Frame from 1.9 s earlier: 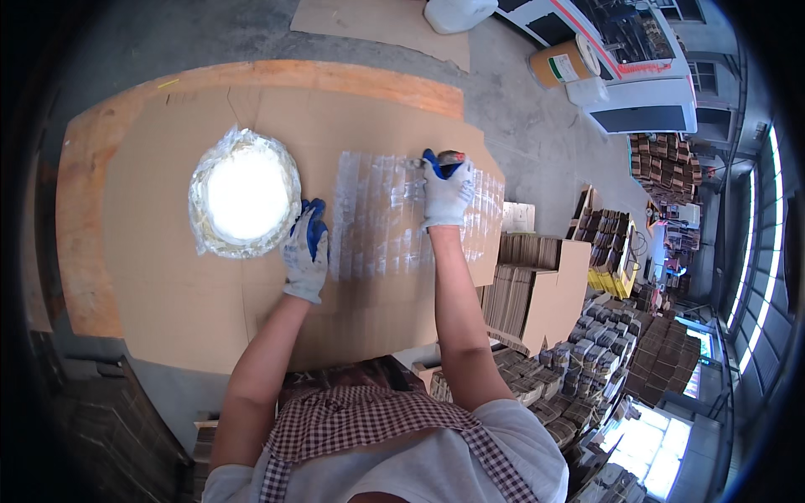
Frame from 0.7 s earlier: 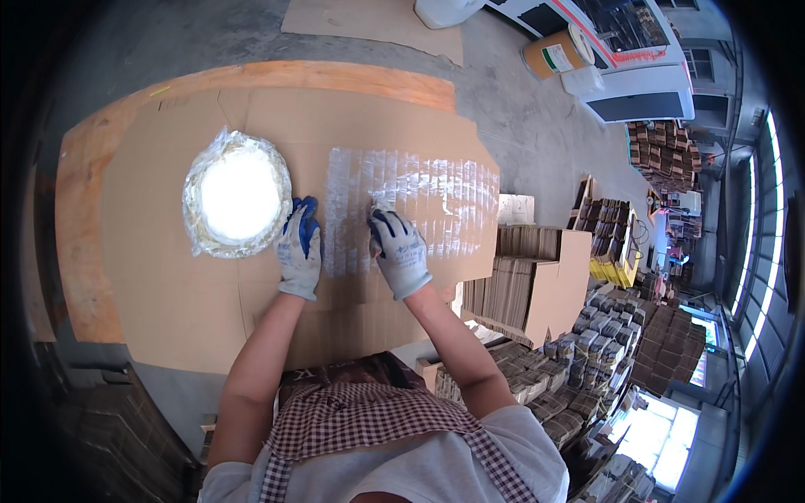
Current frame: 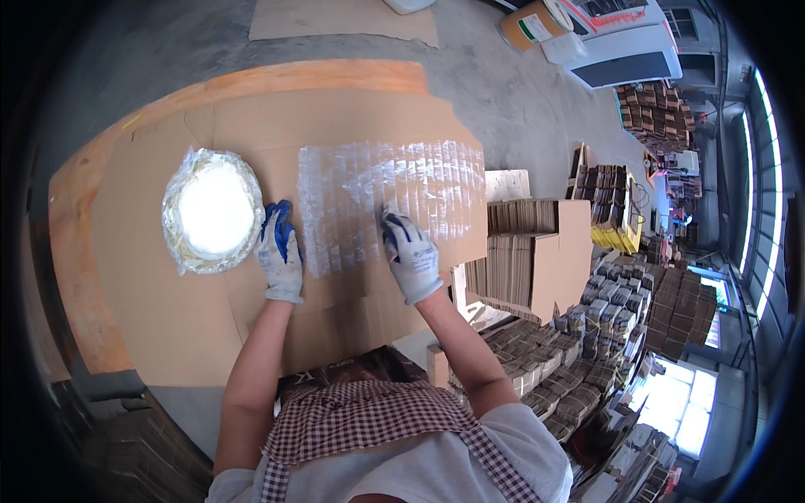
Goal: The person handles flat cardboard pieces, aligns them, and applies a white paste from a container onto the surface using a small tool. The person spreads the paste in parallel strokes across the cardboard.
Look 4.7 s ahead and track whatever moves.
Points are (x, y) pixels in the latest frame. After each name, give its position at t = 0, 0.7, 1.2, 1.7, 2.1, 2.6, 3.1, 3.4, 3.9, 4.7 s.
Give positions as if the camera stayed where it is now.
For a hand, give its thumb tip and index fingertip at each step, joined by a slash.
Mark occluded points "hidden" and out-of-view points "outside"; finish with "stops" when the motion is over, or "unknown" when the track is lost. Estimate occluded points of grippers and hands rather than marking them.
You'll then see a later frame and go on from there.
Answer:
small paste brush with red-tipped handle: (386, 221) (416, 188) (386, 193) (434, 154) (426, 141) (423, 141) (397, 181) (412, 230) (383, 271) (449, 243)
right hand: (404, 232)/(403, 211) (407, 210)/(408, 186) (395, 207)/(393, 183) (413, 155)/(430, 150) (418, 141)/(438, 138) (407, 143)/(428, 138) (378, 185)/(393, 177) (399, 231)/(413, 223) (378, 273)/(390, 259) (448, 242)/(461, 236)

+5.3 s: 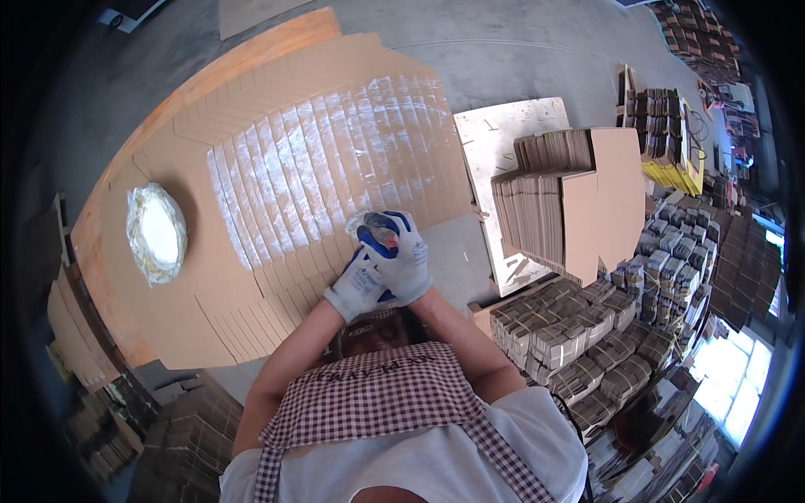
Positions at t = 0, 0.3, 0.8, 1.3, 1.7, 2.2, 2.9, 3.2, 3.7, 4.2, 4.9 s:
small paste brush with red-tipped handle: (372, 230) (382, 227) (373, 220) (371, 207) (391, 178) (377, 161) (405, 135) (424, 195) (472, 183) (447, 168) (455, 176)
left hand: (402, 291)/(406, 263) (405, 282)/(406, 252) (408, 282)/(408, 255) (410, 280)/(411, 253) (409, 280)/(408, 250) (408, 280)/(407, 252) (409, 282)/(405, 254) (407, 282)/(405, 254) (405, 283)/(405, 255) (429, 273)/(428, 239) (429, 270)/(427, 237)
right hand: (365, 239)/(376, 217) (372, 236)/(385, 209) (368, 225)/(367, 206) (367, 217)/(364, 196) (392, 188)/(388, 167) (374, 170)/(372, 147) (399, 144)/(408, 121) (419, 199)/(431, 185) (467, 182)/(482, 174) (438, 174)/(446, 153) (441, 176)/(455, 158)

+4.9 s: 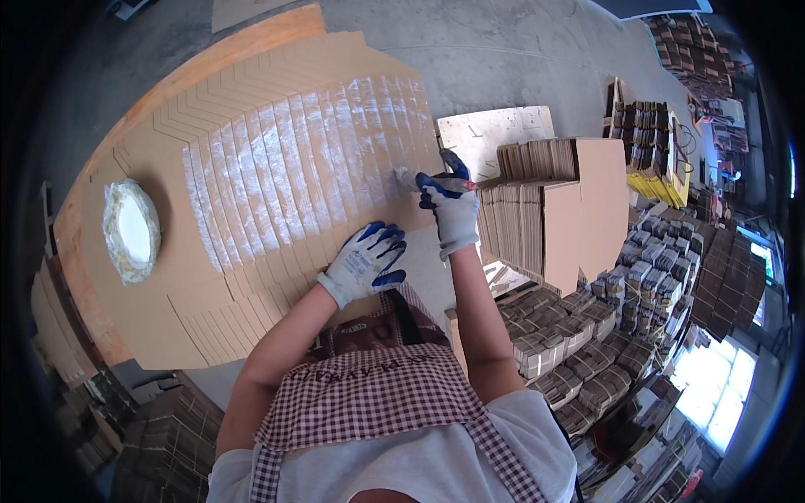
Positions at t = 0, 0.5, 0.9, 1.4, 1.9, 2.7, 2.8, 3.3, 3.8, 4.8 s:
small paste brush with red-tipped handle: (433, 182) (414, 159) (387, 144) (363, 134) (381, 105) (351, 116) (362, 110) (369, 83) (364, 81) (428, 63)
right hand: (419, 182)/(434, 164) (403, 163)/(411, 140) (387, 156)/(383, 131) (371, 153)/(360, 129) (383, 129)/(376, 105) (345, 123)/(348, 103) (352, 119)/(361, 97) (354, 86)/(374, 74) (351, 81)/(373, 79) (414, 63)/(443, 59)

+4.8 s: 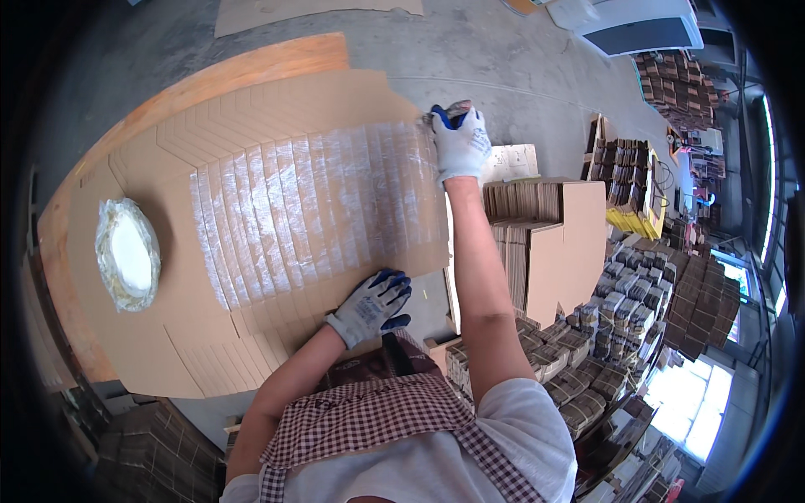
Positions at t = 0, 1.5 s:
small paste brush with red-tipped handle: (445, 113) (437, 193)
right hand: (433, 112)/(459, 110) (431, 205)/(440, 185)

